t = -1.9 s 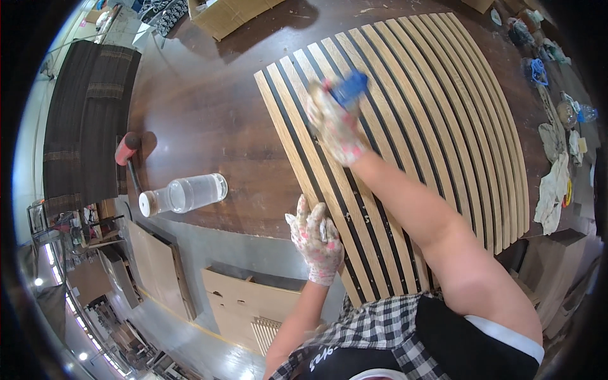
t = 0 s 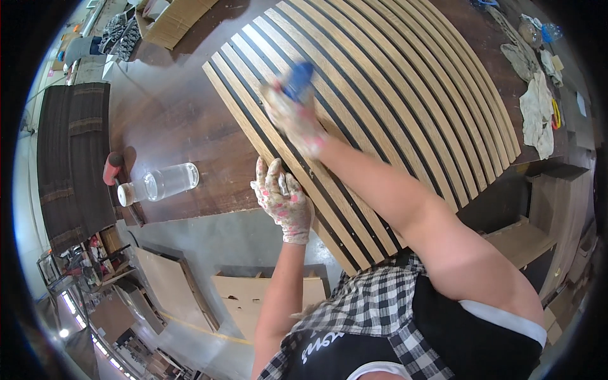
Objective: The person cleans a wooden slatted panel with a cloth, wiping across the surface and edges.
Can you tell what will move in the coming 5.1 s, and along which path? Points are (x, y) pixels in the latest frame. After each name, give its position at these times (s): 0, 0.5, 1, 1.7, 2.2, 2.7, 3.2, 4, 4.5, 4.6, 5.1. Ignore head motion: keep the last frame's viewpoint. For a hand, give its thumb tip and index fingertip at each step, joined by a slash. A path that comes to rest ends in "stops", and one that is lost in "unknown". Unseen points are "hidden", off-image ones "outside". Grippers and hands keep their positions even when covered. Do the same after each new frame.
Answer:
wooden slatted panel: (366, 114) (366, 114) (366, 114) (366, 114) (366, 114) (366, 114) (355, 112) (349, 103) (355, 100) (358, 103) (364, 101)
blue-handled scraper: (295, 85) (300, 71) (277, 45) (419, 237) (407, 257) (479, 213) (517, 161) (508, 126) (509, 124) (515, 124) (537, 110)
small white cloth: (283, 185) (287, 179) (289, 175) (310, 211) (308, 209) (302, 208) (295, 246) (363, 286) (372, 288) (377, 293) (384, 310)
left hand: (291, 175)/(283, 160) (292, 171)/(281, 157) (293, 169)/(282, 154) (288, 165)/(279, 152) (288, 162)/(277, 149) (282, 162)/(273, 149) (264, 214)/(252, 208) (323, 262)/(328, 256) (329, 267)/(339, 262) (334, 273)/(343, 267) (337, 290)/(347, 278)
right hand: (291, 92)/(285, 94) (288, 77)/(286, 82) (266, 56)/(265, 61) (393, 239)/(392, 240) (412, 255)/(398, 245) (463, 214)/(464, 201) (505, 161)/(507, 163) (505, 131)/(508, 125) (502, 132)/(506, 133) (508, 131)/(512, 135) (533, 114)/(528, 110)

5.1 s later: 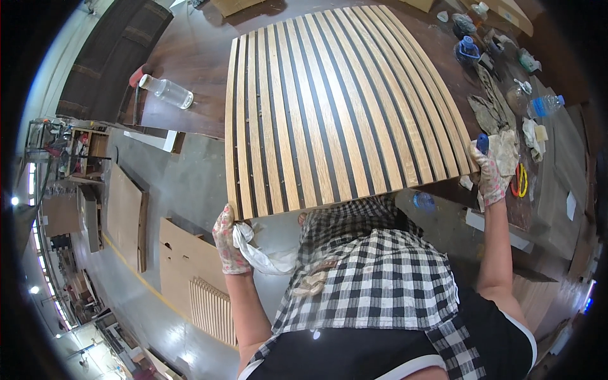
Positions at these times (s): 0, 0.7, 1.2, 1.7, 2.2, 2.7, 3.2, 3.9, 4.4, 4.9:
blue-handled scraper: (482, 147) (479, 140) (461, 137) (452, 138) (452, 138) (459, 104) (283, 157) (329, 149) (462, 86) (484, 78)
small white cloth: (257, 255) (261, 253) (258, 249) (257, 255) (249, 192) (275, 142) (266, 128) (269, 136) (271, 127) (300, 139)
left hand: (228, 208)/(241, 208) (234, 205)/(247, 202) (239, 202)/(249, 207) (240, 208)/(246, 210) (231, 142)/(234, 136) (283, 89)/(287, 85) (329, 104)/(330, 100) (324, 111)/(328, 104) (321, 105)/(325, 97) (319, 105)/(322, 98)
right hand: (474, 148)/(472, 147) (470, 139)/(469, 143) (452, 136)/(453, 147) (443, 139)/(451, 150) (443, 138)/(450, 148) (450, 102)/(460, 106) (298, 175)/(297, 174) (490, 217)/(307, 283) unknown

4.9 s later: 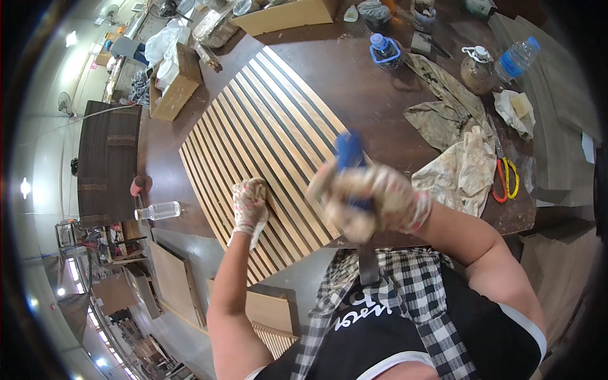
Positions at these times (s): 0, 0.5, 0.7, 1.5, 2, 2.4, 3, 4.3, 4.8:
blue-handled scraper: (353, 171) (430, 146) (434, 140) (380, 180) (360, 168) (316, 125) (243, 31) (240, 35) (233, 39)
small white cloth: (258, 228) (285, 254) (282, 247) (304, 241) (302, 266) (287, 229) (281, 163) (289, 171) (286, 171)
left hand: (262, 189)/(262, 183) (331, 218)/(333, 202) (304, 255)/(304, 241) (333, 245)/(329, 231) (293, 240)/(287, 230) (285, 190)/(281, 178) (315, 133)/(312, 120) stops
right hand: (341, 176)/(322, 189) (427, 126)/(418, 124) (424, 128)/(420, 124) (366, 177)/(364, 174) (341, 166)/(347, 165) (299, 125)/(306, 126) (230, 47)/(238, 33) (228, 43)/(233, 42) (223, 49)/(231, 47)

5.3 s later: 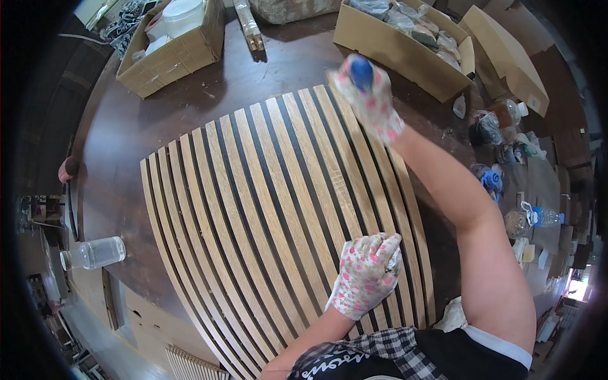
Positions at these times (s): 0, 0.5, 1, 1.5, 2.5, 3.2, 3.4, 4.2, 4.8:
blue-handled scraper: (360, 76) (348, 50) (424, 135) (275, 50) (397, 178) (393, 177) (410, 250) (384, 138) (380, 168)
small white cloth: (335, 290) (337, 288) (338, 288) (339, 286) (391, 267) hidden hidden hidden hidden
left hand: (394, 258)/(397, 238) (394, 257)/(397, 239) (396, 253)/(398, 236) (399, 260)/(401, 240) (399, 264)/(401, 254) (312, 317)/(308, 307) (307, 317)/(303, 303) (312, 314)/(313, 299) (308, 318)/(309, 304)
right hand: (333, 75)/(341, 78) (322, 50)/(330, 50) (410, 125)/(412, 111) (252, 53)/(262, 57) (384, 162)/(389, 164) (372, 164)/(382, 165) (396, 239)/(399, 238) (370, 126)/(372, 127) (360, 163)/(363, 160)

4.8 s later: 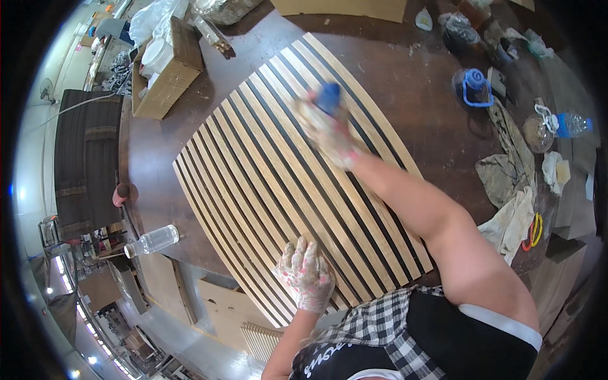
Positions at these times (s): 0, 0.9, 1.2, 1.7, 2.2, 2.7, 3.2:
wooden slatted panel: (299, 185) (299, 185) (299, 185) (299, 185) (299, 185) (299, 185) (311, 178)
blue-handled scraper: (325, 103) (415, 235) (402, 185) (431, 279) (410, 265) (418, 282) (404, 277)
small white cloth: hidden (329, 291) (327, 301) (324, 292) (351, 324) (327, 317) (324, 333)
left hand: (318, 260)/(314, 245) (320, 255)/(314, 240) (321, 250)/(317, 235) (321, 244)/(316, 230) (350, 317)/(353, 312) (320, 302)/(320, 296) (310, 315)/(309, 306)
right hand: (300, 105)/(306, 101) (403, 231)/(402, 230) (374, 189)/(377, 179) (439, 276)/(428, 272) (391, 262)/(399, 255) (411, 282)/(409, 282) (392, 290)/(394, 271)

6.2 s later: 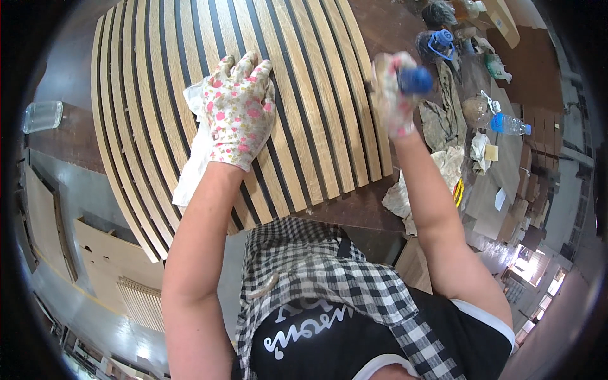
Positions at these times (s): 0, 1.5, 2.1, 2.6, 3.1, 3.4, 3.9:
blue-handled scraper: (404, 82) (427, 149) (414, 143) (422, 167) (423, 89) (424, 131) (420, 117)
small white cloth: (195, 152) (242, 165) (237, 178) (246, 183) (258, 172) (250, 175) (259, 158)
left hand: (260, 92)/(265, 63) (264, 85)/(263, 64) (262, 85)/(262, 65) (262, 88)/(262, 69) (267, 90)/(272, 69) (260, 91)/(263, 70) (266, 72)/(271, 53)
right hand: (397, 74)/(381, 76) (425, 139)/(415, 142) (403, 135)/(393, 132) (412, 148)/(404, 144) (415, 80)/(407, 77) (413, 111)/(405, 111) (406, 97)/(402, 106)

